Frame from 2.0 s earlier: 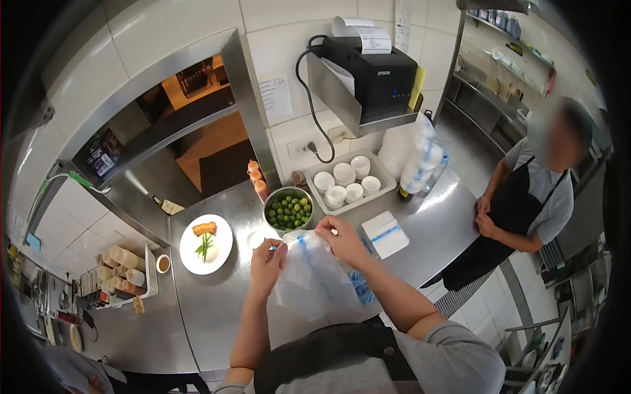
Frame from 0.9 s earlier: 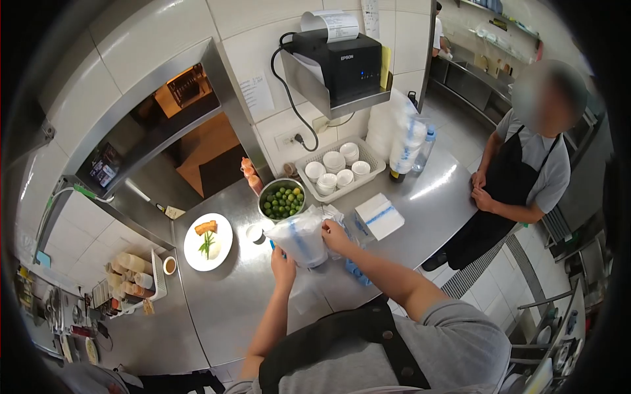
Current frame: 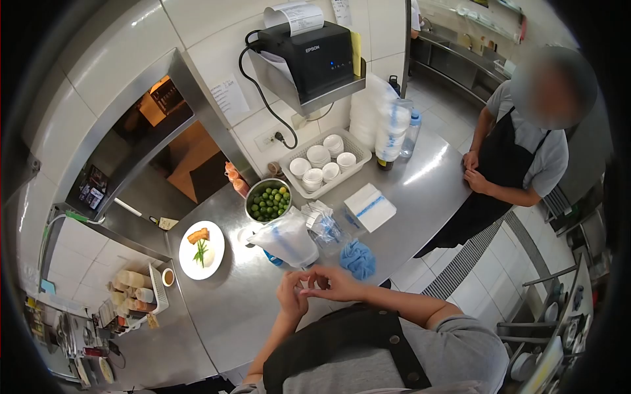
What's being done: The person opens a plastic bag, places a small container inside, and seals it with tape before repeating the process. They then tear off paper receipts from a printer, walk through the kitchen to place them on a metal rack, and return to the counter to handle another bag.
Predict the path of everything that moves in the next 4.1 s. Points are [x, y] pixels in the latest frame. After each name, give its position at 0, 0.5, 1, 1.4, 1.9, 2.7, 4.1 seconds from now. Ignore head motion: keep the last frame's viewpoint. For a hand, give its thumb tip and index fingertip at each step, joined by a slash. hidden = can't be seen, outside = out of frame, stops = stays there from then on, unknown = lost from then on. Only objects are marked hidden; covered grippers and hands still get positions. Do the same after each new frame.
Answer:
clear plastic bag with blue stripe: [308, 294] [304, 291] [288, 289] [293, 301] [277, 290] [288, 292] [290, 243]
left hand: [309, 285]/[302, 274] [297, 285]/[289, 277] [283, 288]/[270, 281] [281, 283]/[272, 279] [247, 259]/[235, 249] [307, 288]/[305, 279] [265, 234]/[270, 233]
right hand: [308, 295]/[306, 283] [310, 281]/[313, 270] [304, 278]/[288, 267] [306, 279]/[298, 267] [313, 239]/[310, 237] [299, 258]/[305, 257] [300, 228]/[300, 221]

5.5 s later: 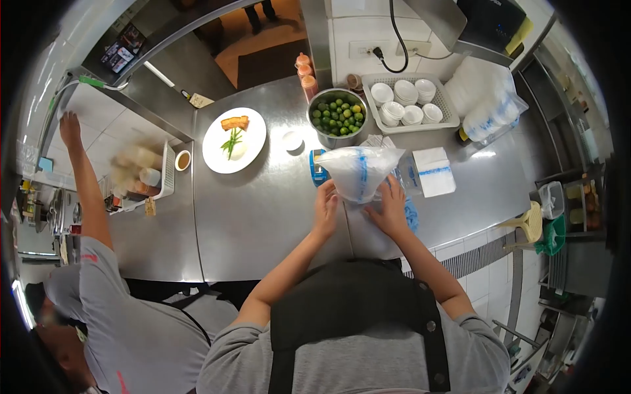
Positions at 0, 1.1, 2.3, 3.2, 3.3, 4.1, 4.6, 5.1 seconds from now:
clear plastic bag with blue stripe: hidden [437, 176] [385, 241] [407, 234] [436, 239] [390, 257] [367, 250] [362, 208]
clear plastic bag with blue stripe: hidden hidden hidden [351, 260] [348, 254] [349, 249] [318, 260] [324, 208]
left hand: [334, 194]/[334, 180] [325, 217]/[331, 220] [385, 243]/[381, 212] [362, 248]/[356, 247] [353, 239]/[342, 244] [369, 256]/[371, 243] [348, 233]/[347, 237] [341, 182]/[344, 179]
right hand: [367, 208]/[382, 177] [436, 186]/[439, 184] [391, 246]/[397, 217] [474, 193]/[471, 197] [482, 181]/[477, 187] [383, 235]/[387, 233] [400, 221]/[404, 222] [392, 182]/[395, 181]

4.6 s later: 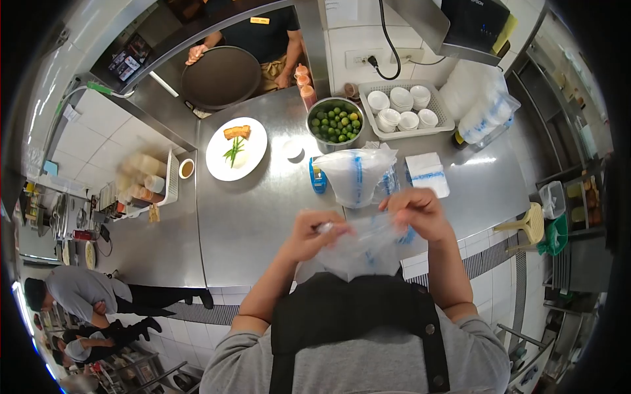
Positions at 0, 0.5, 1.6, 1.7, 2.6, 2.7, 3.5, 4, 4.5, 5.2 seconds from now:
clear plastic bag with blue stripe: [363, 246] [364, 198] [352, 171] [350, 168] [350, 166] [351, 166] [351, 169] [351, 170] [348, 162] [350, 174]
clear plastic bag with blue stripe: [315, 258] [321, 208] [324, 224] [332, 230] [332, 222] [331, 223] [332, 223] [334, 225] [346, 214] [311, 211]
crumpled blue cloth: [404, 232] [404, 232] [404, 232] [404, 232] [404, 232] [404, 232] [404, 232] [404, 232] [404, 232] [397, 217]
left hand: [344, 231]/[344, 235] [337, 183]/[340, 180] [336, 169]/[341, 172] [336, 180]/[337, 177] [336, 181]/[336, 172] [336, 182]/[336, 173] [337, 181]/[336, 173] [335, 180]/[334, 174] [344, 187]/[332, 170] [279, 189]/[287, 177]
right hand: [393, 217]/[398, 219] [385, 182]/[388, 181] [366, 169]/[368, 167] [366, 177]/[365, 169] [362, 179]/[366, 171] [362, 178]/[366, 172] [367, 177]/[365, 168] [364, 174]/[363, 165] [359, 193]/[368, 170] [395, 229]/[397, 220]

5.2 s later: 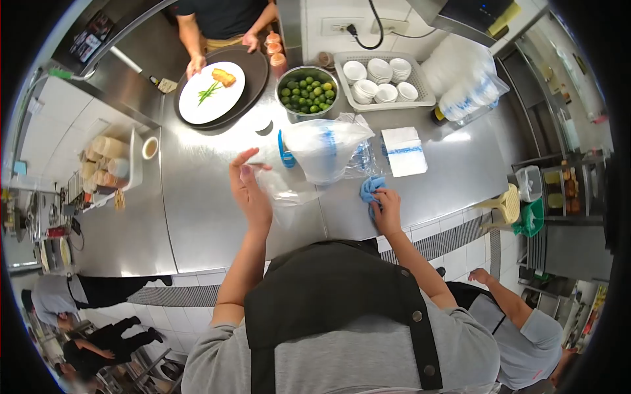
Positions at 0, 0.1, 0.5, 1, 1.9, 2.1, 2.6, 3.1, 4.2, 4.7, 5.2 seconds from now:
clear plastic bag with blue stripe: [281, 189] [273, 191] [312, 221] [332, 231] [348, 231] [338, 214] [341, 170] [325, 144] stops
clear plastic bag with blue stripe: hidden hidden hidden hidden hidden hidden hidden hidden hidden [411, 135] [388, 178]
crumpled blue cloth: [373, 193] [371, 193] [384, 204] stops
left hand: [244, 166]/[253, 152] [231, 180]/[251, 142] [257, 214]/[288, 150] [316, 228]/[321, 222] [316, 206]/[309, 206] [302, 180]/[305, 180] [296, 129]/[299, 134] [297, 148]/[291, 141] [292, 201]/[292, 176] [333, 224]/[324, 206] [390, 221]/[369, 135]
right hand: [370, 205]/[373, 196] [370, 197]/[375, 186] [332, 196]/[338, 178] [333, 229]/[349, 218] [366, 184]/[378, 188] [361, 167]/[365, 171] [339, 121]/[343, 122] [349, 140]/[349, 133] [386, 187]/[395, 173] [403, 153]/[405, 148] [407, 227]/[416, 223]

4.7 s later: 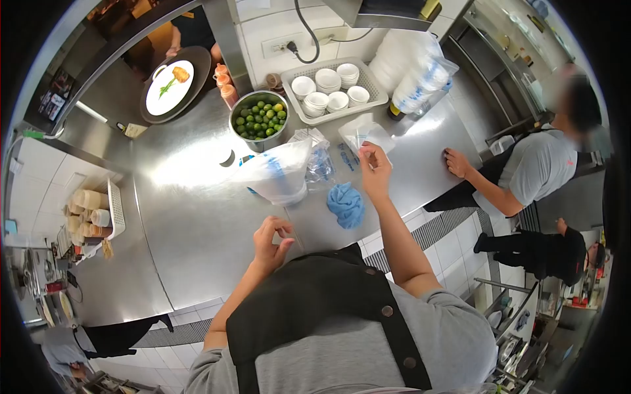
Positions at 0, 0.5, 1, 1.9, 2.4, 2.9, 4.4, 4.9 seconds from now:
clear plastic bag with blue stripe: [363, 138] [327, 192] [311, 222] [298, 230] [295, 190] [308, 223] [278, 186] [286, 174]
clear plastic bag with blue stripe: hidden hidden hidden hidden hidden hidden [263, 221] [290, 223]
left hand: [298, 240]/[288, 225] [335, 230]/[296, 155] [320, 222]/[309, 195] [312, 246]/[282, 226] [253, 209]/[250, 214] [289, 215]/[299, 209] [249, 162]/[250, 164] [265, 184]/[266, 177]
right hand: [358, 157]/[360, 152] [359, 231]/[365, 226] [339, 203]/[332, 188] [308, 203]/[306, 196] [339, 161]/[337, 150] [307, 204]/[304, 182] [291, 143]/[296, 146] [299, 167]/[296, 156]

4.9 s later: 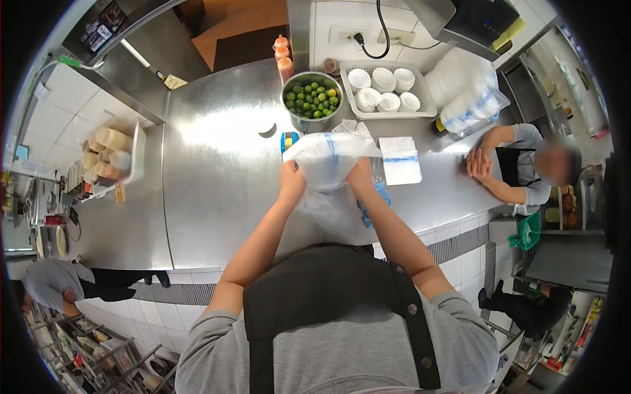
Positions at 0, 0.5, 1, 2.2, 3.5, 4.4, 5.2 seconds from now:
clear plastic bag with blue stripe: [320, 209] [309, 211] [307, 209] [293, 211] [357, 205] [339, 182] [326, 155]
left hand: [306, 164]/[307, 157] [309, 157]/[312, 154] [291, 165]/[300, 141] [292, 227]/[275, 176] [346, 230]/[347, 228] [302, 135]/[299, 142] [309, 160]/[311, 150]
right hand: [343, 155]/[343, 144] [337, 151]/[333, 150] [331, 171]/[346, 129] [311, 214]/[318, 203] [358, 168]/[363, 163] [351, 126]/[351, 126] [339, 154]/[337, 144]

